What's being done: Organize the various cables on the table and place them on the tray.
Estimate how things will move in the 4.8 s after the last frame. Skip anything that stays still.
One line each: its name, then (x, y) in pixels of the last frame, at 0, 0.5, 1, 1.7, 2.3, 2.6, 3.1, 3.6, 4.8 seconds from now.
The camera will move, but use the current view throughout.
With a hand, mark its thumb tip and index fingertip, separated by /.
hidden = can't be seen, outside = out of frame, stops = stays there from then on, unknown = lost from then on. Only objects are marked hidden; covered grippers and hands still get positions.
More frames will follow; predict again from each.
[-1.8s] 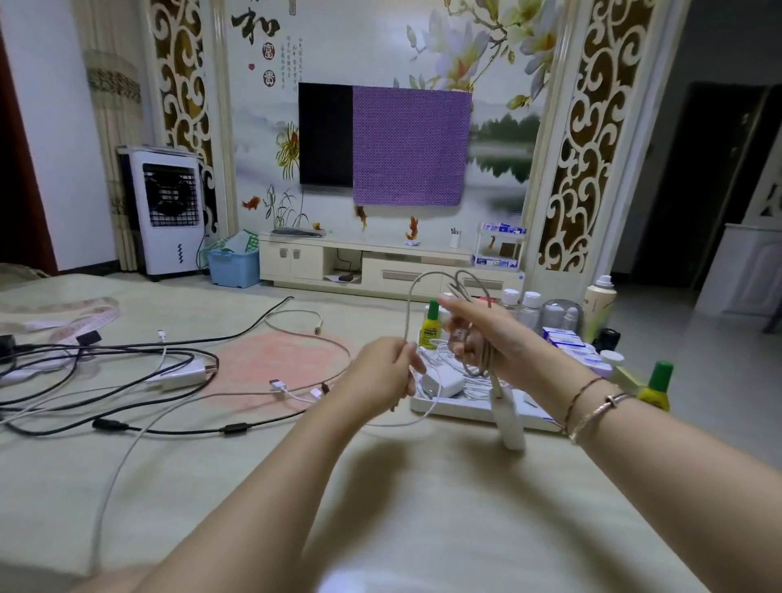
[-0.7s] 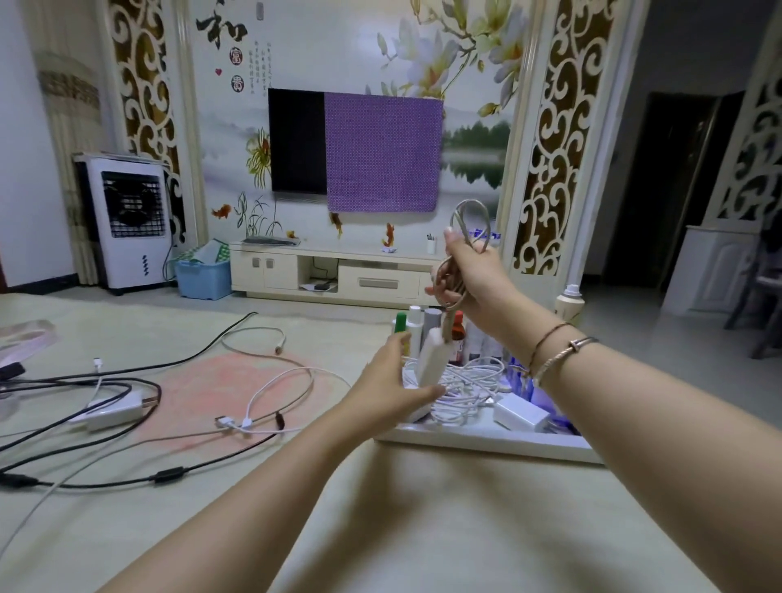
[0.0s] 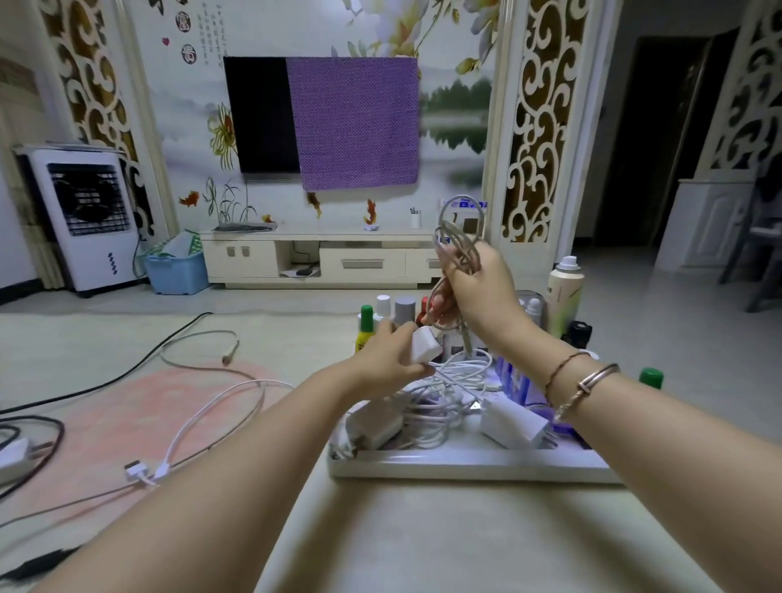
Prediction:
white charger with grey-white cable: (434, 328) (459, 329) (419, 386) (467, 360) stops
left hand: (436, 366)/(425, 328) (419, 372)/(416, 354) (406, 371)/(412, 365) (416, 415)/(411, 378) (446, 414)/(459, 378) (440, 425)/(447, 381) (423, 433)/(444, 381) (417, 405)/(418, 361) outside
right hand: (441, 251)/(438, 257) (469, 274)/(452, 253) (422, 368)/(417, 359) (458, 417)/(442, 344) (433, 434)/(461, 362) (480, 417)/(466, 367) (493, 434)/(474, 421) (465, 393)/(455, 360) outside

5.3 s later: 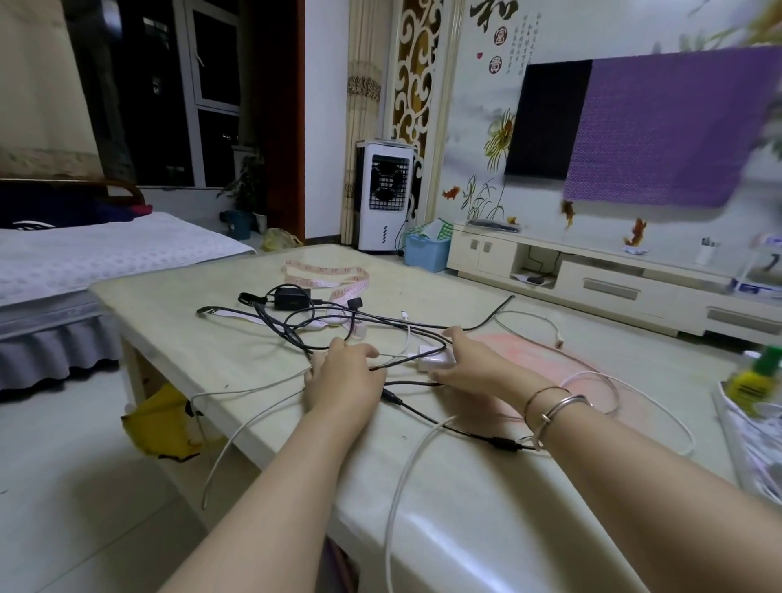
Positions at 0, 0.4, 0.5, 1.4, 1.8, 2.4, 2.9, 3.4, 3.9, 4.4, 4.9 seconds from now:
white charger with white cable: (435, 358) (473, 332) (518, 319) outside outside outside outside outside outside outside outside
left hand: (379, 362)/(376, 347) (403, 357)/(401, 333) (418, 352)/(413, 324) (756, 428)/(773, 432) outside/(745, 462) (672, 374)/(662, 392) outside (753, 412)/(741, 432) (769, 426)/(715, 439) outside/(767, 420) (667, 347)/(663, 379)
right hand: (426, 370)/(445, 341) (476, 331)/(479, 332) (526, 317)/(522, 321) outside outside (751, 405)/(736, 418) outside/(774, 391) outside outside (747, 482)/(730, 435) outside

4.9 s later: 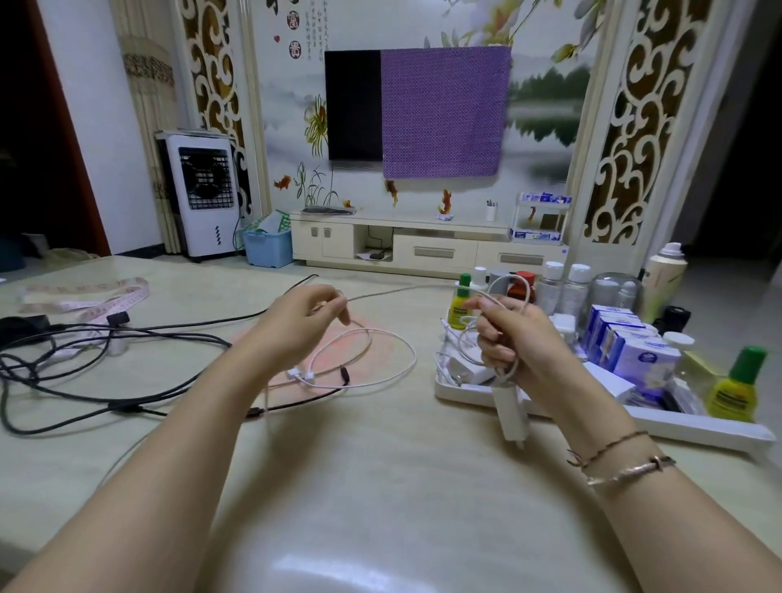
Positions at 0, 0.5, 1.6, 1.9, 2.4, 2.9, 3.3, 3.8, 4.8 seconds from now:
white charger with white cable: (506, 394) (498, 397) (489, 411) (505, 394) (502, 398) (500, 402) (474, 411) (531, 319) (472, 280)
left hand: (345, 292)/(349, 319) (453, 340)/(445, 366) (423, 306)/(405, 335) (377, 312)/(387, 335) (459, 353)/(468, 378) (404, 368)/(408, 368) (398, 344)/(407, 339) (469, 368)/(464, 338) (482, 342)/(487, 334)
right hand: (477, 301)/(462, 307) (446, 313)/(449, 325) (402, 368)/(421, 378) (472, 302)/(471, 323) (446, 313)/(445, 325) (433, 333)/(453, 339) (391, 383)/(401, 397) (494, 239)/(501, 268) (460, 268)/(463, 280)

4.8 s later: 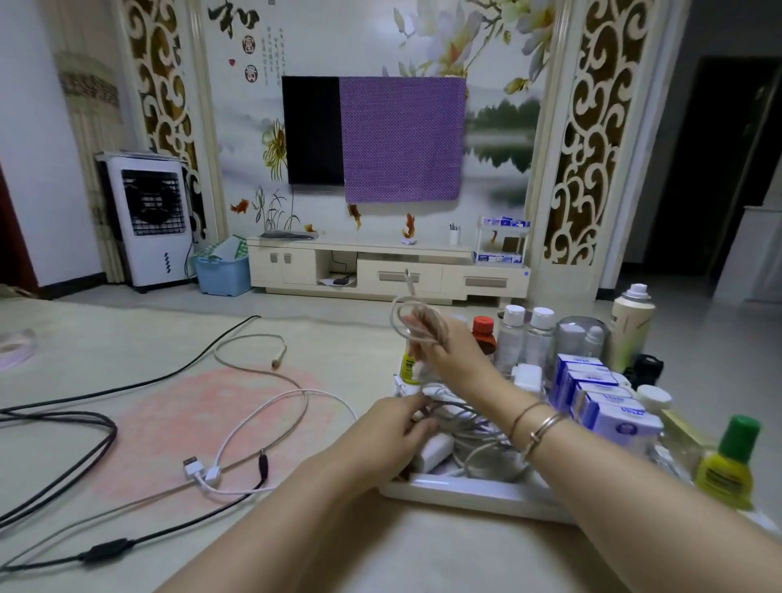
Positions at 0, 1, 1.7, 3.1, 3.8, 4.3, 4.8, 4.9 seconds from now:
white charger with white cable: (422, 336) (456, 362) (465, 366) (431, 385) (421, 380) stops
left hand: (436, 413)/(443, 399) (426, 394)/(437, 352) (480, 391)/(483, 360) (490, 422)/(495, 394) (493, 401)/(495, 404) (500, 405)/(507, 397) (508, 439)/(522, 418) (507, 440)/(523, 418)
right hand: (407, 321)/(410, 339) (451, 365)/(453, 363) (473, 340)/(464, 340) (493, 439)/(487, 400) (520, 443)/(522, 447) (533, 438)/(509, 411) (555, 439)/(550, 435) (538, 424)/(527, 391)

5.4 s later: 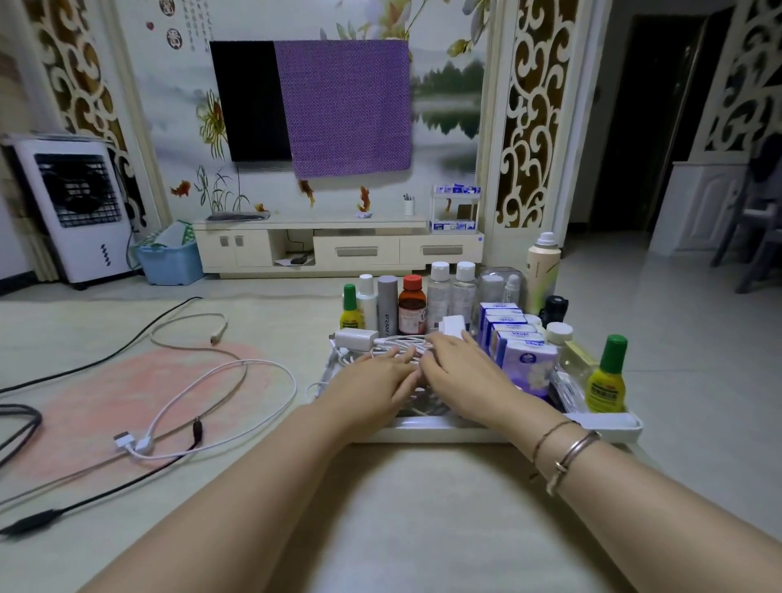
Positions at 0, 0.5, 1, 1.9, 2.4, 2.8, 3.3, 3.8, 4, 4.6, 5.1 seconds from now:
left hand: (419, 370)/(431, 361) (416, 364)/(423, 351) (372, 350)/(379, 329) (409, 386)/(416, 369) (401, 385)/(396, 395) (410, 416)/(422, 403) (415, 408)/(426, 359) (293, 404)/(300, 357) (155, 421)/(168, 377) outside outside
right hand: (425, 349)/(423, 339) (418, 340)/(418, 329) (411, 357)/(406, 335) (437, 419)/(445, 408) (449, 393)/(445, 400) (448, 404)/(452, 416) (460, 378)/(452, 363) (383, 371)/(382, 313) (266, 380)/(269, 330) outside outside

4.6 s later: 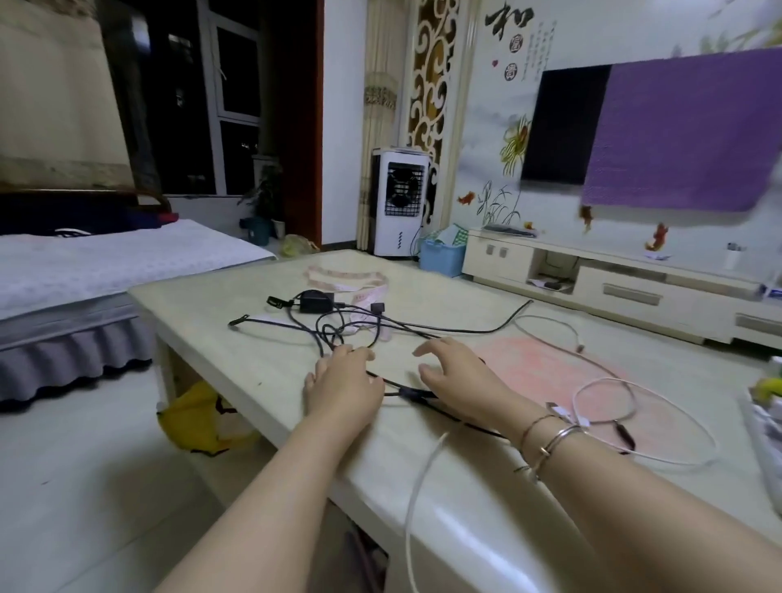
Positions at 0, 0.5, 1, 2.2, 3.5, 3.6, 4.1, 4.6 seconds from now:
black power adapter with cable: (315, 303) (322, 306) (353, 322) (370, 321) (557, 299) (590, 282) outside outside
left hand: (372, 375)/(372, 352) (362, 367)/(347, 346) (382, 366)/(409, 362) (355, 333)/(345, 314) (611, 280)/(574, 285) (671, 257)/(626, 257) outside outside
right hand: (422, 364)/(415, 352) (456, 386)/(496, 403) (500, 365)/(517, 378) (372, 327)/(382, 308) (639, 341)/(635, 324) (664, 310)/(657, 285) outside outside

